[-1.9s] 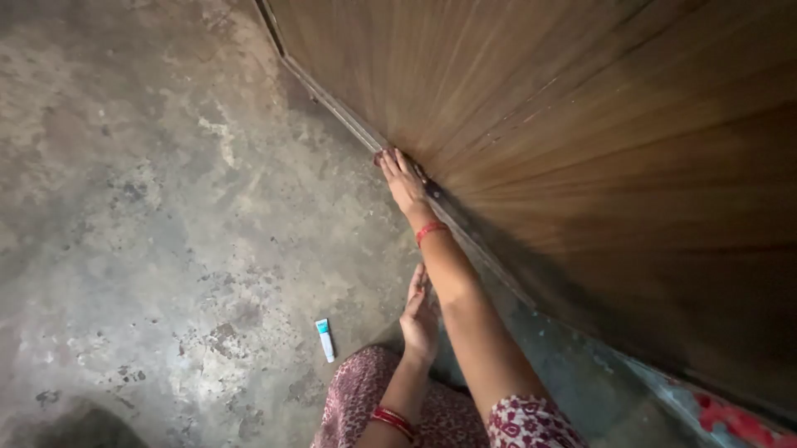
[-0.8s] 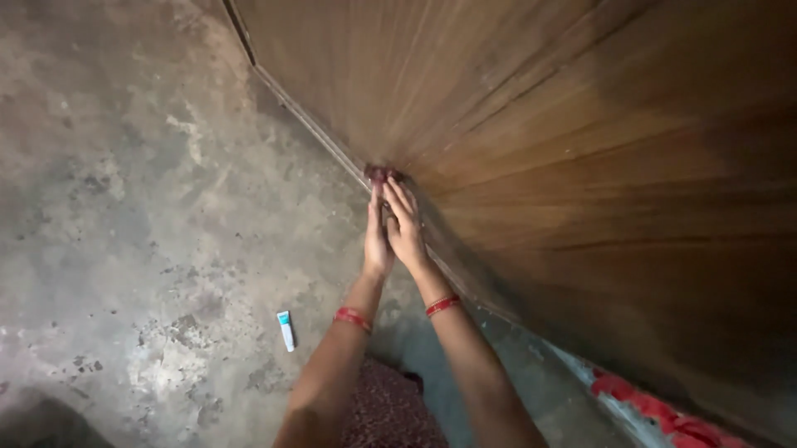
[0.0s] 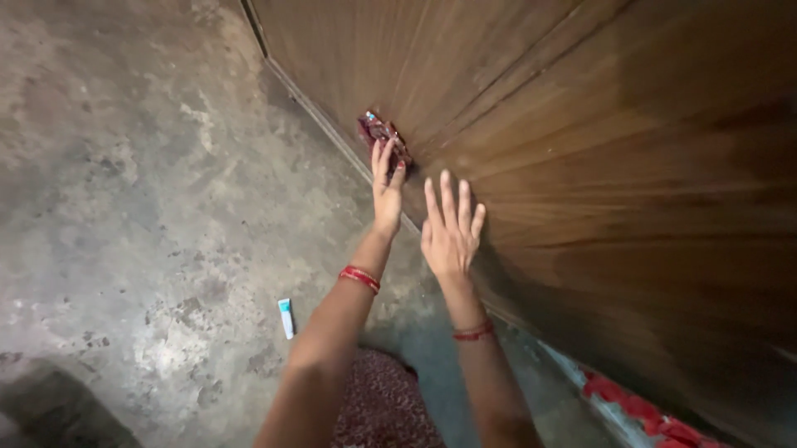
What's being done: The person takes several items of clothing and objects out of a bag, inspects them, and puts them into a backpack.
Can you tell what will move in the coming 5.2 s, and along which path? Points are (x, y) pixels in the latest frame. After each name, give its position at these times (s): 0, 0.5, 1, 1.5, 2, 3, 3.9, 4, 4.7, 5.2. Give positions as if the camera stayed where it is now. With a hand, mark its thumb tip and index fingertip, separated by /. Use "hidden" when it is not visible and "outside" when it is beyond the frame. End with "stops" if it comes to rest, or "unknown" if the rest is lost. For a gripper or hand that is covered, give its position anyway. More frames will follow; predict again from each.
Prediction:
maroon patterned cloth: (384, 139) (386, 154) (409, 191) (412, 221) (445, 220) (358, 285) (388, 362) (394, 370) outside outside
small white and teal tube: (286, 319) (286, 319) (286, 319) (286, 319) (286, 319) (295, 317) (367, 272) (371, 286) outside hidden
left hand: (402, 165)/(393, 140) (405, 170)/(393, 153) (431, 213)/(420, 185) (453, 238)/(438, 212) (432, 248)/(446, 230) (312, 327)/(292, 322) (357, 289)/(361, 276) (357, 300)/(362, 288) outside outside
right hand: (429, 219)/(430, 181) (445, 193)/(431, 155) (448, 193)/(435, 156) (426, 226)/(428, 180) (441, 256)/(456, 231) (367, 287)/(358, 273) (396, 319)/(395, 310) (408, 322)/(411, 302) outside outside

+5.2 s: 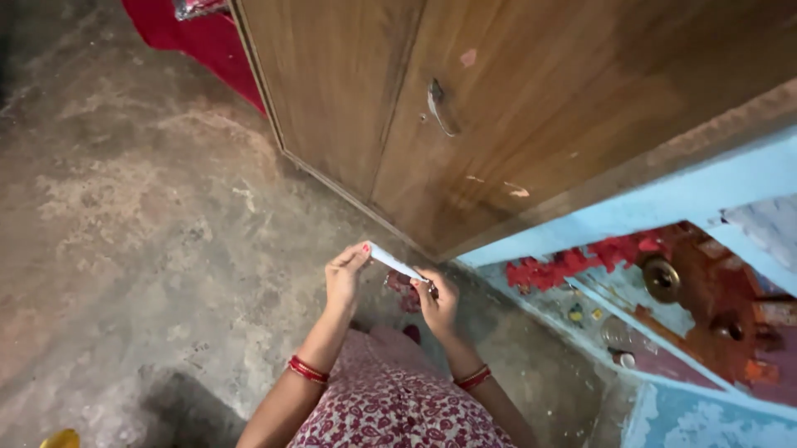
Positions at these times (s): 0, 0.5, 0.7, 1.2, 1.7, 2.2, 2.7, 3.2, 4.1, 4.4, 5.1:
maroon patterned cloth: (405, 291) (428, 331) (441, 344) (502, 439) outside outside outside outside outside outside outside
small white and teal tube: (395, 263) (434, 282) (451, 299) (532, 407) outside outside outside outside outside outside hidden
left hand: (366, 250)/(369, 245) (402, 263)/(409, 259) (421, 275)/(426, 264) (505, 374)/(511, 367) outside outside outside outside outside outside outside
right hand: (416, 278)/(418, 269) (454, 298)/(446, 300) (470, 311)/(459, 316) (538, 413)/(526, 415) outside outside outside outside outside outside outside

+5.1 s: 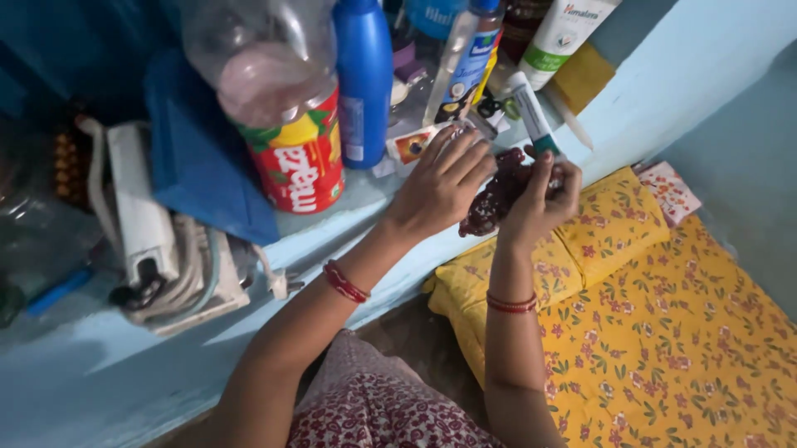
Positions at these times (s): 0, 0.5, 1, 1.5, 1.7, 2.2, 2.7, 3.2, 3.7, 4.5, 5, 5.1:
maroon patterned cloth: (498, 193) (506, 176) (511, 181) (482, 238) (468, 281) (464, 328) (391, 385) outside outside outside outside outside
small white and teal tube: (532, 115) (528, 87) (517, 75) (521, 79) (521, 79) (521, 79) (521, 79) hidden hidden hidden hidden hidden
left hand: (481, 179)/(486, 161) (488, 169)/(480, 144) (482, 166)/(477, 142) (480, 165)/(472, 140) (485, 162)/(476, 138) (447, 312)/(464, 318) (392, 375)/(399, 352) outside outside outside outside outside
right hand: (549, 154)/(542, 167) (536, 114)/(552, 107) (520, 96)/(532, 85) (527, 195)/(523, 186) (509, 236)/(502, 231) (515, 302)/(502, 299) (395, 394)/(390, 366) outside outside outside outside outside

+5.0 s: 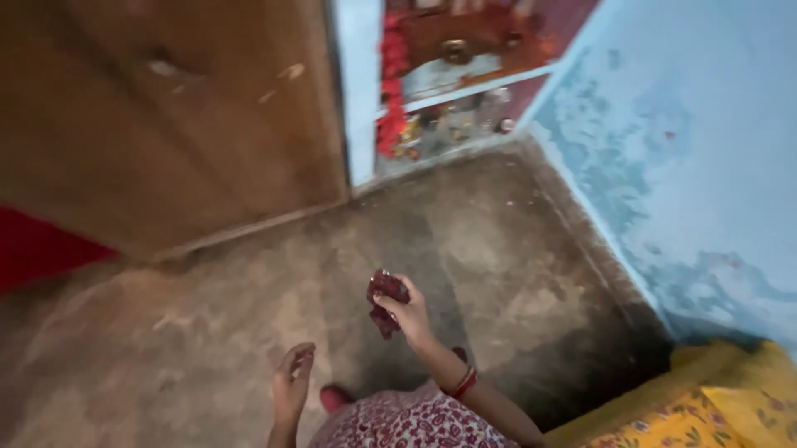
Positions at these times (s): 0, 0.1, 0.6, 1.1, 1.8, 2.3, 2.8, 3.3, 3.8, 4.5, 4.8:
maroon patterned cloth: (387, 300) (347, 305) (209, 316) (31, 311) outside outside outside outside outside outside outside
left hand: (308, 353)/(309, 343) (272, 370)/(273, 360) (168, 400)/(167, 391) (76, 389)/(71, 381) outside outside outside outside outside outside outside
right hand: (378, 294)/(383, 279) (339, 304)/(346, 288) (202, 318)/(207, 296) (28, 317)/(32, 299) outside outside outside outside outside outside outside

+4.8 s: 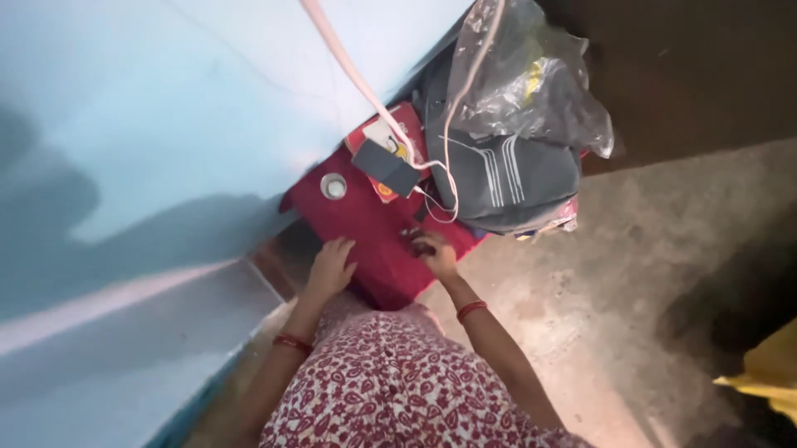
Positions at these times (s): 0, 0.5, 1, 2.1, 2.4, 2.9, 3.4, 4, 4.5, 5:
maroon patterned cloth: (420, 244) (341, 284) (356, 250) (437, 306) (448, 240) (437, 241) (429, 243) (429, 243) (429, 243) hidden
small steel cup: (334, 187) (338, 189) (311, 207) (379, 249) (423, 270) (451, 286) (457, 310) (522, 367) (653, 436) (773, 446)
left hand: (354, 269)/(351, 247) (340, 208)/(342, 172) (317, 217)/(313, 188) (380, 263)/(387, 232) (422, 284)/(431, 255) (455, 297)/(454, 268) (456, 322)/(461, 290) (516, 384)/(538, 355) outside/(679, 429) outside/(793, 435)
right hand: (421, 259)/(414, 244) (345, 292)/(336, 281) (353, 258)/(350, 242) (429, 311)/(433, 305) (437, 252)/(443, 230) (421, 267)/(421, 250) (445, 328)/(466, 294) (501, 375)/(531, 353) (619, 429)/(656, 419) (737, 439)/(772, 431)

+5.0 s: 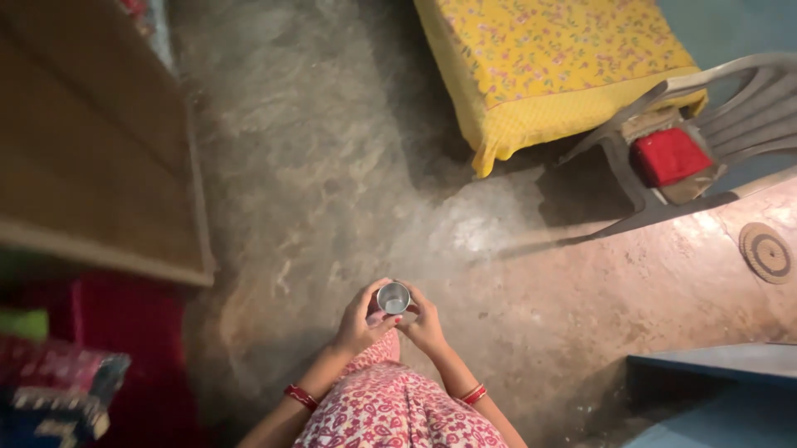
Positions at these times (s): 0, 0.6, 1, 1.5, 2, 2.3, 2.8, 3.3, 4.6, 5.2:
small steel cup: (394, 299) (508, 172) (577, 94) (602, 36) (609, 4) outside outside outside outside outside
left hand: (398, 317)/(383, 281) (496, 162)/(495, 140) (557, 120)/(553, 99) (594, 55)/(586, 30) (619, 12)/outside (628, 2)/outside outside outside outside outside
right hand: (389, 319)/(394, 280) (498, 179)/(509, 162) (567, 107)/(578, 87) (598, 39)/(602, 27) outside outside outside outside outside outside

